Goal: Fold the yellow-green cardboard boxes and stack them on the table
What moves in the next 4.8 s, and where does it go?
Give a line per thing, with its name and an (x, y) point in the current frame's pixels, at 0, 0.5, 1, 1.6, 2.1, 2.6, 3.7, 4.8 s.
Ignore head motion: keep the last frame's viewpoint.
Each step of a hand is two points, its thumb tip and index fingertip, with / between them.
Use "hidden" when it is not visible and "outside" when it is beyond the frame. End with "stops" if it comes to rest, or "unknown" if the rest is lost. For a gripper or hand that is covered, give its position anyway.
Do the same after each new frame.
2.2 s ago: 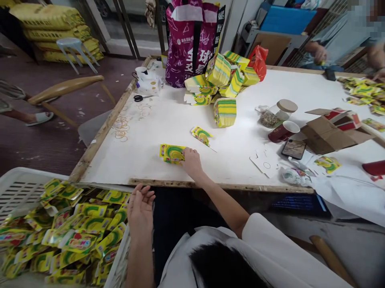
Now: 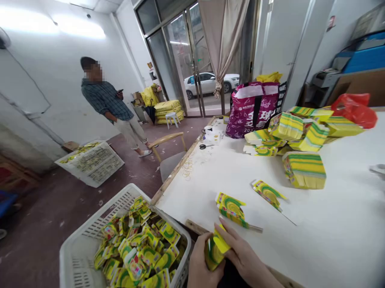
yellow-green cardboard box: (232, 209) (232, 209) (233, 204) (229, 209) (207, 241) (224, 240) (232, 250) (224, 247)
left hand: (220, 260)/(214, 236) (221, 254)/(210, 227) (164, 239)/(172, 236) (214, 236)/(213, 226) (200, 236)/(211, 230) (211, 234)/(210, 227) (238, 271)/(227, 232) (226, 258)/(214, 233)
right hand: (223, 247)/(214, 226) (225, 246)/(220, 218) (238, 216)/(239, 210) (240, 223)/(239, 216) (220, 272)/(221, 253) (234, 240)/(233, 243) unknown

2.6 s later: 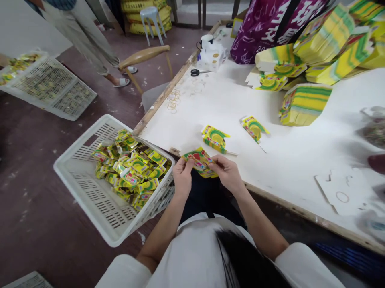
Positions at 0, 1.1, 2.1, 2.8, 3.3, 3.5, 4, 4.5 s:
yellow-green cardboard box: (200, 162) (206, 169) (200, 167) (156, 167) stops
yellow-green cardboard box: (215, 138) (215, 138) (215, 138) (213, 139) (193, 164) (196, 167) (200, 171) (205, 170)
left hand: (189, 158)/(190, 153) (207, 180)/(204, 157) (199, 173)/(192, 157) (197, 170)/(189, 154) unknown

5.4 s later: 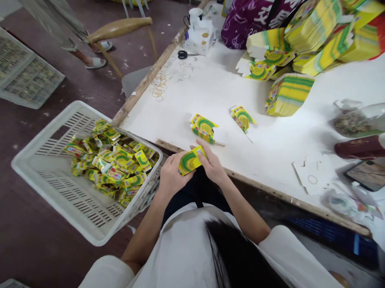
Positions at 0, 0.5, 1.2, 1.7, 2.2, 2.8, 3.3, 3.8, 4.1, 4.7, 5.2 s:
yellow-green cardboard box: (191, 161) (134, 167) (129, 182) (129, 182) (129, 182) (129, 182) (129, 182) (129, 182) hidden hidden hidden
yellow-green cardboard box: (204, 127) (204, 127) (165, 160) (185, 159) (180, 162) (191, 168) (187, 163) (190, 160) (151, 155) (137, 164) (137, 164)
left hand: (193, 169)/(187, 153) (157, 163)/(136, 152) (153, 156)/(170, 153) (178, 156)/(179, 154) (190, 170)/(180, 151) (193, 173)/(192, 156) (188, 172)/(185, 155) (191, 168)/(186, 153) (159, 163)/(143, 149) (176, 163)/(173, 151) (187, 165)/(186, 156)
right hand: (197, 154)/(194, 139) (209, 137)/(213, 133) (175, 179)/(180, 167) (191, 160)/(192, 163) (188, 162)/(189, 140) (188, 165)/(185, 145) (192, 170)/(185, 156) (193, 157)/(192, 142) (201, 138)/(203, 129) (208, 136)/(211, 132) (211, 131)/(216, 123)

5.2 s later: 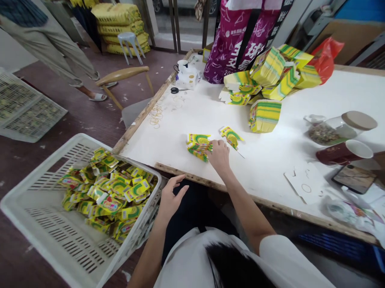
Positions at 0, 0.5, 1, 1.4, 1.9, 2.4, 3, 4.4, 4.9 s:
yellow-green cardboard box: (200, 143) (198, 145) (191, 152) (190, 153) (190, 150) (169, 168) (177, 171) (188, 183) (187, 183)
left hand: (187, 186)/(185, 176) (185, 184)/(184, 176) (188, 186)/(186, 178) (187, 188)/(186, 179) (189, 186)/(188, 179) (161, 174)/(170, 161) (166, 170)/(171, 163) (195, 188)/(185, 167) (189, 183)/(182, 168)
right hand: (206, 151)/(210, 144) (199, 156)/(202, 134) (200, 160)/(193, 146) (201, 155)/(201, 150) (199, 158)/(199, 151) (188, 173)/(189, 169) (181, 173)/(182, 169) (189, 176)/(177, 169) (188, 181)/(177, 166)

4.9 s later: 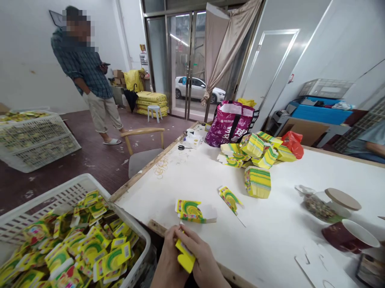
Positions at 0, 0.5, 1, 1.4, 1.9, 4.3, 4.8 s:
yellow-green cardboard box: (185, 254) (179, 260) (112, 263) (116, 266) (116, 266) hidden hidden
yellow-green cardboard box: (192, 210) (192, 210) (189, 211) (189, 211) (189, 210) (183, 228) (182, 235)
left hand: (186, 255)/(181, 230) (178, 279)/(186, 253) (127, 247)/(136, 242) (147, 244)/(148, 234) unknown
right hand: (186, 251)/(178, 227) (184, 275)/(175, 266) (199, 215)/(197, 210) (200, 219)/(197, 214) (199, 220)/(200, 211) (166, 225)/(165, 221) unknown

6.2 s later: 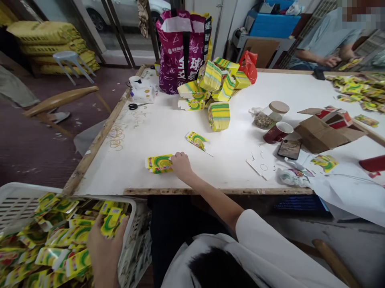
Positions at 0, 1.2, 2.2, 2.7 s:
yellow-green cardboard box: (112, 218) (78, 269) stops
yellow-green cardboard box: (161, 163) (128, 208) (145, 208) (153, 204)
left hand: (128, 216)/(101, 214) (116, 207)/(135, 194) (161, 208)/(150, 191) (161, 206)/(146, 190)
right hand: (170, 167)/(173, 161) (144, 229)/(148, 205) (151, 203)/(139, 187) (155, 186)/(146, 185)

